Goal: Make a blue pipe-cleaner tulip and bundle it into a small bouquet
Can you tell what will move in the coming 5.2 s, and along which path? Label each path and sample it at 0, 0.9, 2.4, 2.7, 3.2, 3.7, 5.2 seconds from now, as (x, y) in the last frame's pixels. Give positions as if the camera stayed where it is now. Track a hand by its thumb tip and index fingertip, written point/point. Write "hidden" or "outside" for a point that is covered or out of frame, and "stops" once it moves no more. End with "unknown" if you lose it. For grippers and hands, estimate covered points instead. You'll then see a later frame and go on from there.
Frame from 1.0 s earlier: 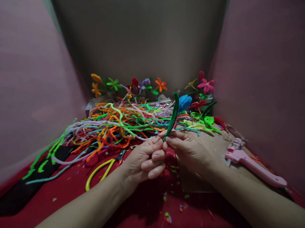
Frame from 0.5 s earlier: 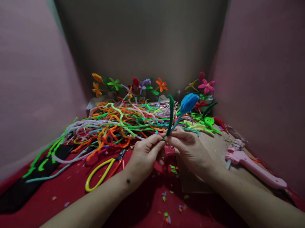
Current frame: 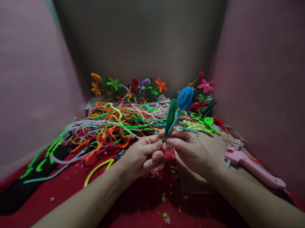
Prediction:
blue pipe-cleaner tulip with green leaf: (174, 118) (177, 119) (182, 122) (179, 115) (178, 120) (181, 121) (179, 116)
right hand: (166, 141)/(167, 138) (166, 139)/(164, 138) (166, 137)/(160, 133) (167, 136)/(160, 138) (166, 137)/(160, 135) (167, 140)/(159, 136) (167, 138)/(162, 141)

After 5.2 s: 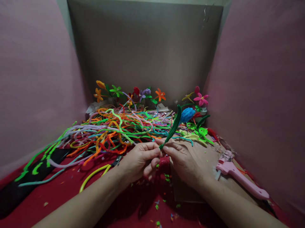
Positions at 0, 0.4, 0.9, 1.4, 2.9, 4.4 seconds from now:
blue pipe-cleaner tulip with green leaf: (175, 127) (170, 129) (160, 137) (159, 137) (175, 131) (172, 132)
left hand: (162, 148)/(160, 155) (163, 149)/(164, 160) (163, 154)/(157, 155) (162, 155)/(163, 158) (161, 150)/(161, 156) (161, 149)/(159, 156)
right hand: (163, 147)/(159, 149) (163, 149)/(164, 156) (157, 156)/(158, 166) (156, 161)/(159, 170) (163, 147)/(160, 149) (164, 148)/(161, 153)

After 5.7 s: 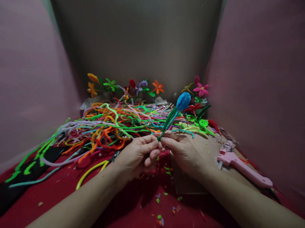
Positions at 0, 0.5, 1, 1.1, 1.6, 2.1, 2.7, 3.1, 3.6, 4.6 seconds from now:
blue pipe-cleaner tulip with green leaf: (172, 118) (174, 121) (174, 121) (174, 121) (176, 120) (175, 120) (174, 120) (179, 124) (177, 120) (157, 125)
left hand: (160, 141)/(160, 147) (159, 146)/(162, 146) (159, 141)/(160, 146) (160, 141)/(163, 147) (160, 143)/(160, 150) (163, 145)/(163, 152) (160, 145)/(160, 150) (161, 146)/(162, 149) (159, 144)/(160, 151) (159, 145)/(155, 151)
right hand: (163, 139)/(163, 149) (162, 140)/(158, 139) (162, 140)/(160, 147) (162, 140)/(160, 145) (161, 140)/(155, 141) (162, 140)/(160, 140) (160, 144)/(156, 137) (161, 140)/(158, 137) (160, 144)/(156, 138) (153, 150)/(155, 161)

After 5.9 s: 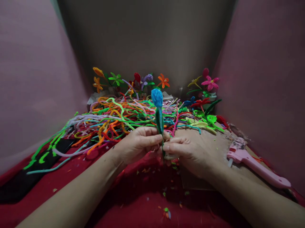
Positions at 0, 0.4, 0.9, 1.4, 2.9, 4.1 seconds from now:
blue pipe-cleaner tulip with green leaf: (160, 120) (160, 120) (162, 121) (155, 126) (154, 125) (158, 120)
left hand: (165, 139)/(167, 140) (168, 143)/(164, 145) (170, 141)/(166, 141) (167, 139)/(164, 147) stops
right hand: (164, 150)/(166, 161) (167, 147)/(174, 156) (164, 147)/(166, 157) (163, 148)/(157, 160) (162, 145)/(158, 156) (163, 146)/(155, 158)

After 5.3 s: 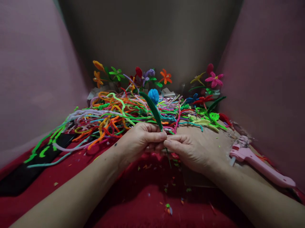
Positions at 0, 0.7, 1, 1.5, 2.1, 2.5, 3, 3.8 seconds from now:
blue pipe-cleaner tulip with green leaf: (158, 119) (158, 115) (157, 119) (157, 119) (158, 124) (161, 121) (158, 121) (166, 127)
left hand: (169, 135)/(164, 143) (168, 133)/(169, 135) (169, 138)/(167, 141) (168, 133)/(164, 139) (165, 132)/(167, 135) (168, 131)/(166, 132) (165, 133)/(171, 131) (161, 127)/(159, 136)
right hand: (165, 142)/(157, 151) (165, 145)/(159, 149) (164, 144)/(158, 149) (165, 141)/(162, 150) (164, 147)/(159, 155) (164, 144)/(166, 152) (164, 145)/(157, 154) (165, 144)/(166, 155)

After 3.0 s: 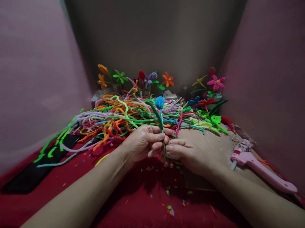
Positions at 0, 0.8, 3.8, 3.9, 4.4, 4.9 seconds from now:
blue pipe-cleaner tulip with green leaf: (161, 125) (168, 130) (169, 134) (170, 134) (173, 130) (174, 129)
scissors with yellow and red handles: (102, 159) (102, 159) (132, 154) (124, 158) stops
left hand: (168, 137)/(174, 134) (163, 130)/(162, 139) (137, 151)/(137, 148) (155, 148)/(156, 147) (167, 142)/(166, 147) (168, 142)/(165, 146)
right hand: (166, 148)/(159, 156) (167, 147)/(169, 157) (173, 141)/(169, 149) (172, 140)/(170, 149) (170, 137)/(170, 149) (170, 136)/(165, 142)

